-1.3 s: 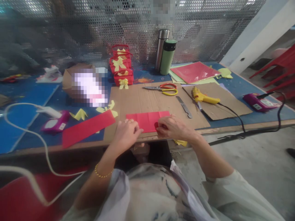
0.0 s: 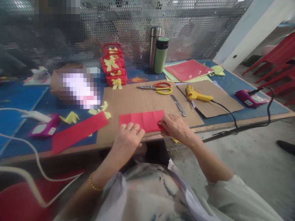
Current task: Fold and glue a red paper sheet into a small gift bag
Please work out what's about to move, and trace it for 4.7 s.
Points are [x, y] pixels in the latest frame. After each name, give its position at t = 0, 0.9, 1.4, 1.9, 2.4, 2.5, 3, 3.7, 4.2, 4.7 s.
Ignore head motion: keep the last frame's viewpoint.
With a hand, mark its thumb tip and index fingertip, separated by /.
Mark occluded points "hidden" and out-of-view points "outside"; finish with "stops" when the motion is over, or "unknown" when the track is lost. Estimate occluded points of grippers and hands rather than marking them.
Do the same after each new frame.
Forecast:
left hand: [141, 135]/[139, 136] [144, 139]/[151, 129] [142, 138]/[152, 129] [144, 139]/[151, 129] [142, 139]/[151, 129] [142, 139]/[151, 129] [142, 139]/[144, 130] [121, 142]/[123, 136] [135, 145]/[133, 134] [135, 144]/[142, 131]
right hand: [159, 122]/[163, 125] [163, 133]/[156, 130] [161, 137]/[156, 130] [169, 137]/[167, 124] [161, 139]/[156, 129] [162, 138]/[157, 129] [148, 139]/[146, 132] stops

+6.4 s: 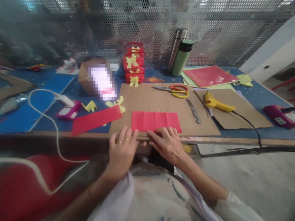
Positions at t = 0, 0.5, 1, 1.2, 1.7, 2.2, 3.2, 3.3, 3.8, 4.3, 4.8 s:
left hand: [136, 140]/[138, 131] [140, 139]/[142, 131] [138, 140]/[143, 132] [140, 140]/[144, 131] [141, 136]/[145, 129] [137, 134]/[144, 128] [149, 137]/[145, 133] [150, 131]/[144, 133] [150, 127]/[145, 124] [155, 127]/[145, 122] [158, 128]/[147, 121]
right hand: [151, 141]/[148, 133] [151, 142]/[146, 132] [150, 140]/[146, 132] [149, 139]/[147, 133] [149, 139]/[148, 131] [147, 139]/[147, 131] [167, 127]/[173, 134] [165, 130]/[173, 134] [170, 132]/[177, 135] [183, 133]/[192, 137] [165, 132]/[172, 135]

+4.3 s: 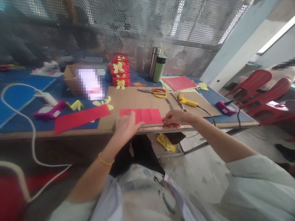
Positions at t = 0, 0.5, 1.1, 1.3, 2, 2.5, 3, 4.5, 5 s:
left hand: [141, 122]/[132, 119] [143, 123]/[134, 119] [126, 124]/[121, 125] [120, 125]/[115, 127] [137, 122]/[136, 125] [139, 122]/[137, 125] [140, 122]/[136, 126] [135, 125]/[134, 120] [139, 131]/[140, 120]
right hand: [165, 125]/[171, 126] [150, 125]/[156, 127] [151, 125]/[157, 126] [151, 125]/[157, 127] [145, 124]/[155, 127] [145, 126]/[155, 126] [159, 125]/[166, 127] [151, 120]/[157, 123] [157, 130]/[156, 129]

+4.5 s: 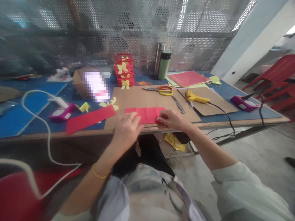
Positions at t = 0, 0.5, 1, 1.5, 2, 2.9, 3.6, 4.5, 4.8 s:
creased red paper sheet: [145, 115] [147, 116] [146, 113] [144, 110] stops
left hand: [141, 125]/[139, 119] [145, 131]/[145, 120] [158, 132]/[155, 119] [158, 131]/[154, 116] [158, 132]/[153, 117] [158, 132]/[155, 117] [158, 133]/[155, 117] [160, 131]/[154, 118] [161, 131]/[155, 115]
right hand: [157, 119]/[163, 122] [163, 129]/[163, 128] [163, 126]/[162, 125] [161, 120]/[160, 122] [158, 112]/[159, 115] [156, 112]/[157, 114] stops

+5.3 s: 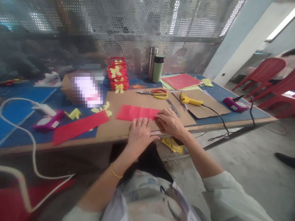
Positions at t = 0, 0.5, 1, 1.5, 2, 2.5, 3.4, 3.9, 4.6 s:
left hand: [157, 137]/[151, 120] [157, 138]/[151, 121] [157, 137]/[151, 120] [156, 136]/[151, 120] [156, 135]/[151, 120] [155, 134]/[151, 119] [152, 116]/[148, 120] [150, 117]/[145, 118] [146, 120]/[145, 120]
right hand: [158, 118]/[155, 120] [156, 122]/[154, 122] [158, 119]/[161, 121] [153, 119]/[159, 118] [155, 118]/[161, 118] [161, 113]/[165, 114] [155, 116]/[158, 116] stops

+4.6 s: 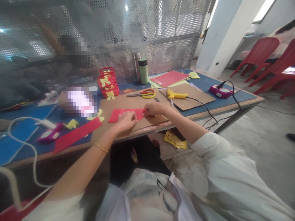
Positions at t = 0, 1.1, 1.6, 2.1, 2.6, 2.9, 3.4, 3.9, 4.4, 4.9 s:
creased red paper sheet: [127, 115] [128, 116] [126, 116] [127, 117] [128, 117] [128, 118] [138, 118] [137, 117] [131, 120] [131, 120]
left hand: [136, 121]/[136, 121] [135, 124]/[137, 124] [138, 126]/[137, 125] [147, 136]/[139, 124] [146, 135]/[140, 123] [144, 136]/[139, 124] [130, 138]/[128, 125] [133, 139]/[132, 126] [128, 135]/[131, 132] [128, 130]/[129, 133]
right hand: [144, 115]/[148, 115] [143, 116]/[148, 114] [144, 115]/[148, 115] [141, 121]/[144, 122] [140, 127]/[140, 121] [140, 133]/[138, 122] [150, 127]/[150, 120] [138, 136]/[135, 124] [135, 138]/[133, 127] [135, 138]/[133, 129]

